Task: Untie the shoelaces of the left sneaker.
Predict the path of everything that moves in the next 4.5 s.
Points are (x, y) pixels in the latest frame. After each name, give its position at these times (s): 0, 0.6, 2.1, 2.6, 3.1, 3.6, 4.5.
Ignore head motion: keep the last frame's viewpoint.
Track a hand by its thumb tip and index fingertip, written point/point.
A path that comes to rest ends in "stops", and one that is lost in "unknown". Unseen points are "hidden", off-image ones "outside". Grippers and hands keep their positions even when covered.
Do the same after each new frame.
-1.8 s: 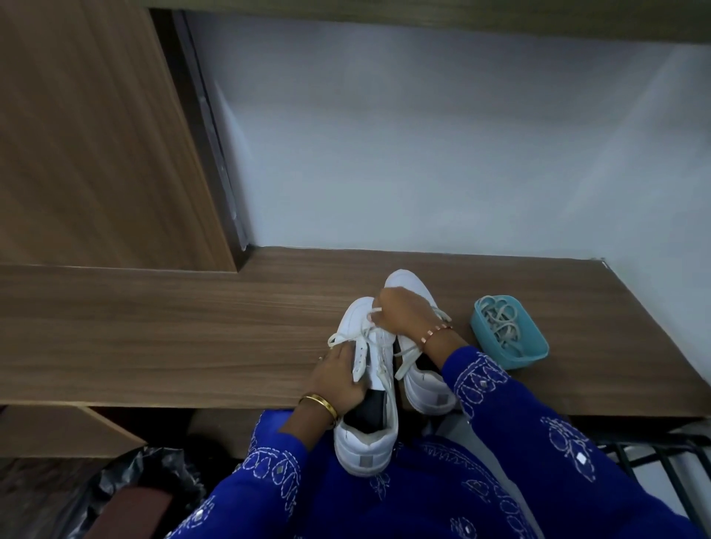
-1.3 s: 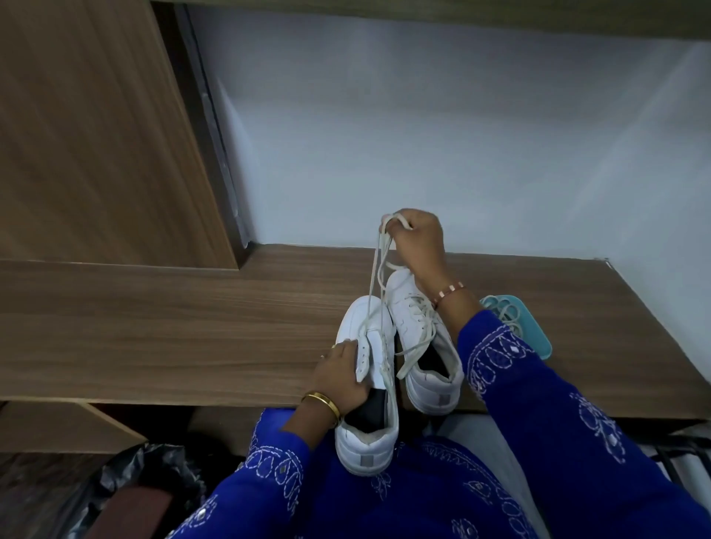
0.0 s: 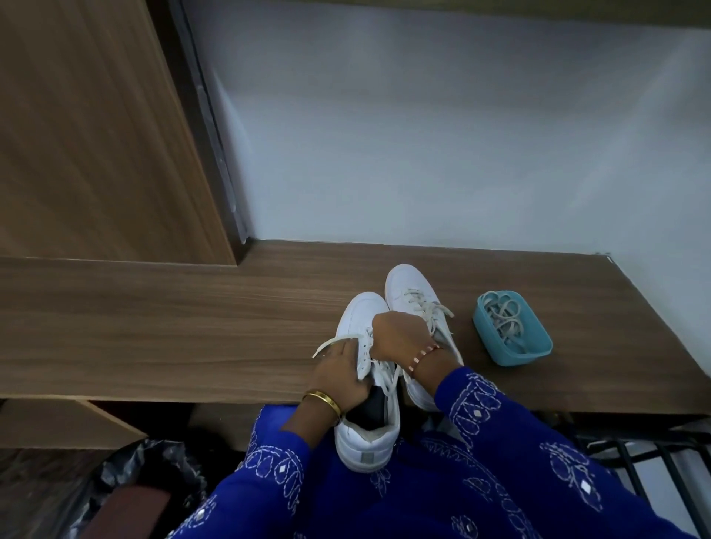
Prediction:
off-white shoelace: (371, 350) (387, 313) (369, 324) (367, 307) (360, 272) (375, 273) (364, 311)
left hand: (367, 371)/(363, 349) (366, 373)/(361, 346) (369, 374)/(360, 341) (372, 373)/(357, 329) (367, 374)/(353, 327) (372, 379)/(357, 332) (360, 341)/(361, 332)
right hand: (372, 341)/(381, 339) (388, 288)/(379, 292) (368, 334)/(366, 325) (367, 318)/(370, 319) (350, 266)/(355, 270) (369, 263)/(373, 264) (380, 316)/(374, 297)

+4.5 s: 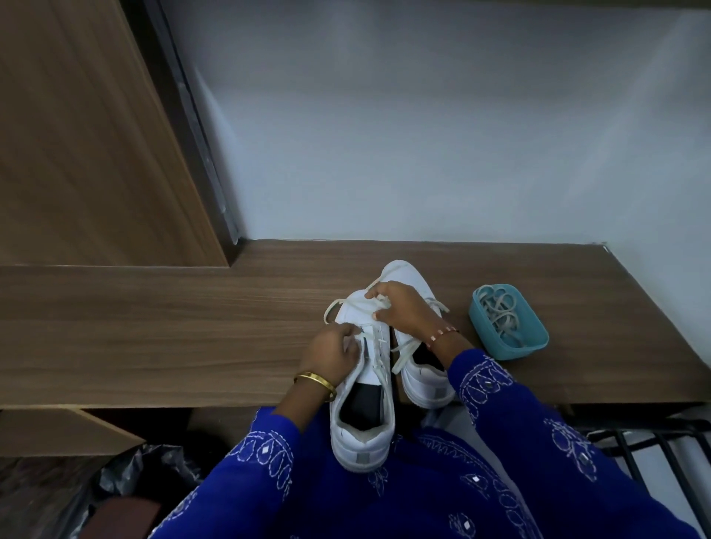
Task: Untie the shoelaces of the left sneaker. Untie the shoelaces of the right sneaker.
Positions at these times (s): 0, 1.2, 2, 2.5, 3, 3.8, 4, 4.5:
off-white shoelace: (358, 309) (347, 305) (354, 264) (340, 269) (291, 285) (265, 311) (269, 310) (268, 324)
left hand: (354, 340)/(355, 331) (320, 323)/(326, 326) (348, 281)/(358, 274) (326, 250)/(343, 259) (257, 249)/(275, 258) (277, 312)/(272, 318) (281, 322)/(278, 322) (353, 359)/(339, 347)
right hand: (374, 314)/(368, 295) (371, 338)/(391, 345) (355, 245)/(353, 243) (355, 283)/(356, 260) (311, 294)/(308, 285) (316, 303)/(313, 301) (350, 325)/(350, 319) (365, 353)/(362, 344)

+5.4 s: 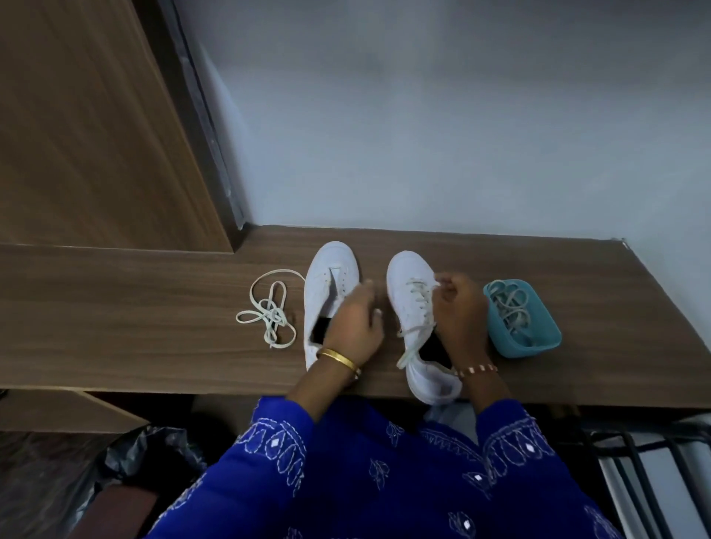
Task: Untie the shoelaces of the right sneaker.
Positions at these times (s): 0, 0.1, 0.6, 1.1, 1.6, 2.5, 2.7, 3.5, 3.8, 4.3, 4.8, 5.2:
white sneaker: (421, 326) (425, 327) (416, 341) (405, 362) (403, 362) (404, 363) (404, 364) (404, 364) (404, 364) (404, 365) (410, 366) (410, 366)
off-white shoelace: (422, 298) (435, 304) (442, 331) (437, 360) (430, 355) (432, 358) (431, 361) (431, 365) (432, 366) (435, 366) (464, 384) (493, 379)
left hand: (373, 306)/(376, 282) (406, 325)/(409, 297) (400, 352)/(405, 318) (397, 341)/(395, 339) (395, 346)/(392, 346) (393, 346)/(389, 346) (394, 344)/(389, 345) (394, 350)/(391, 349) (397, 347)/(393, 346) (392, 336)/(387, 350) (389, 288)/(388, 330) (351, 230)/(356, 251)
right hand: (442, 287)/(437, 280) (460, 309)/(458, 309) (433, 355)/(432, 336) (418, 340)/(412, 334) (402, 344)/(408, 348) (405, 339)/(399, 341) (405, 339)/(410, 351) (420, 340)/(415, 339) (422, 343)/(415, 343) (430, 333)/(426, 334) (434, 294)/(432, 298) (426, 252)/(440, 252)

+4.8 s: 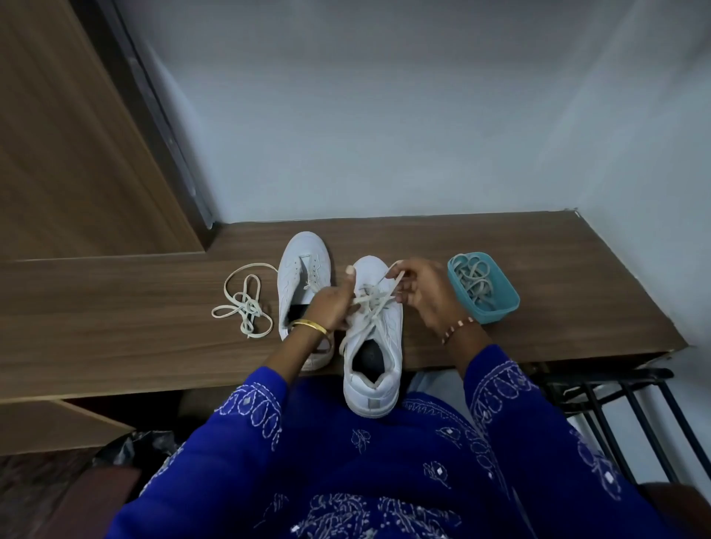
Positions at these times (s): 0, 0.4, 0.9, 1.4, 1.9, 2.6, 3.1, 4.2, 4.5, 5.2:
off-white shoelace: (374, 300) (378, 274) (384, 293) (380, 302) (382, 303) (380, 292) (373, 296) (377, 306) (376, 304) (383, 301)
left hand: (354, 266)/(356, 306) (312, 214)/(317, 233) (373, 297)/(375, 299) (370, 312)/(369, 312) (376, 316)/(375, 311) (351, 256)/(356, 267) (307, 231)/(309, 242) (354, 326)/(354, 287) (369, 308)/(369, 301) (383, 310)/(375, 306)
right hand: (396, 267)/(393, 271) (382, 227)/(394, 226) (407, 282)/(412, 300) (387, 314)/(386, 313) (390, 309)/(390, 311) (392, 229)/(404, 258) (412, 239)/(415, 253) (407, 329)/(403, 311) (393, 304)/(394, 305) (405, 298)/(400, 300)

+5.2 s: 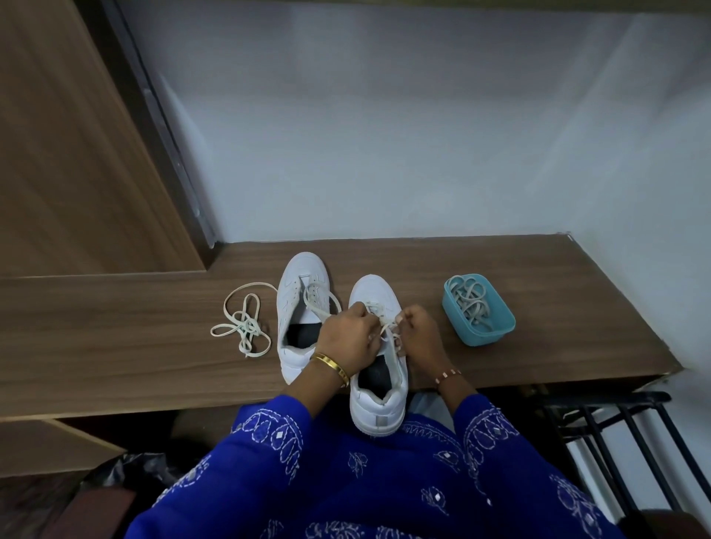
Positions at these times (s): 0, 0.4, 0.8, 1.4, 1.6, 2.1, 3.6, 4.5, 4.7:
off-white shoelace: (381, 322) (381, 323) (379, 321) (373, 333) (377, 332) (370, 334) (377, 331) (365, 338) (374, 333)
left hand: (380, 331)/(373, 327) (370, 329)/(367, 329) (372, 330)/(364, 329) (356, 341)/(350, 346) (371, 344)/(364, 330) (339, 334)/(330, 344) (371, 361)/(363, 352) (303, 297)/(315, 314) (356, 339)/(351, 337)
right hand: (403, 319)/(397, 320) (395, 322)/(392, 329) (397, 327)/(391, 316) (412, 321)/(407, 322) (386, 334)/(380, 328) (415, 326)/(412, 328) (393, 338)/(391, 341) (395, 334)/(394, 340) (389, 338)/(382, 331)

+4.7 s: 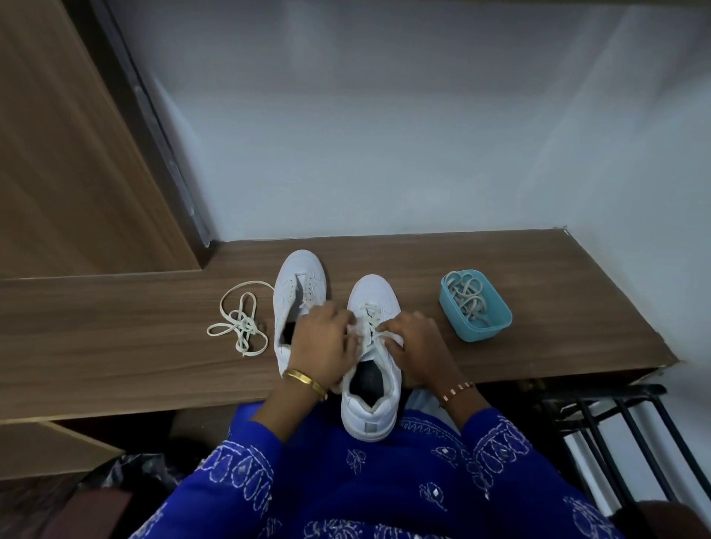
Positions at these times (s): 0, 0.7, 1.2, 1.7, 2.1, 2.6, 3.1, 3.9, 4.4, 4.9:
off-white shoelace: (371, 330) (378, 319) (390, 320) (385, 329) (378, 325) (382, 333) (384, 333) (392, 327) (393, 333) (380, 329)
left hand: (353, 337)/(348, 334) (358, 341)/(361, 338) (360, 345)/(360, 347) (357, 334)/(362, 326) (354, 335)/(364, 330) (351, 340)/(362, 332) (357, 333)/(355, 332) (368, 340)/(376, 328) (353, 337)/(361, 335) (360, 333)/(360, 339)
right hand: (385, 335)/(379, 328) (403, 291)/(397, 299) (407, 268)/(410, 262) (427, 295)/(417, 285) (375, 362)/(376, 354) (397, 340)/(398, 341) (411, 338)/(407, 333) (414, 291)/(418, 287) (426, 314)/(427, 314) (399, 321)/(395, 327)

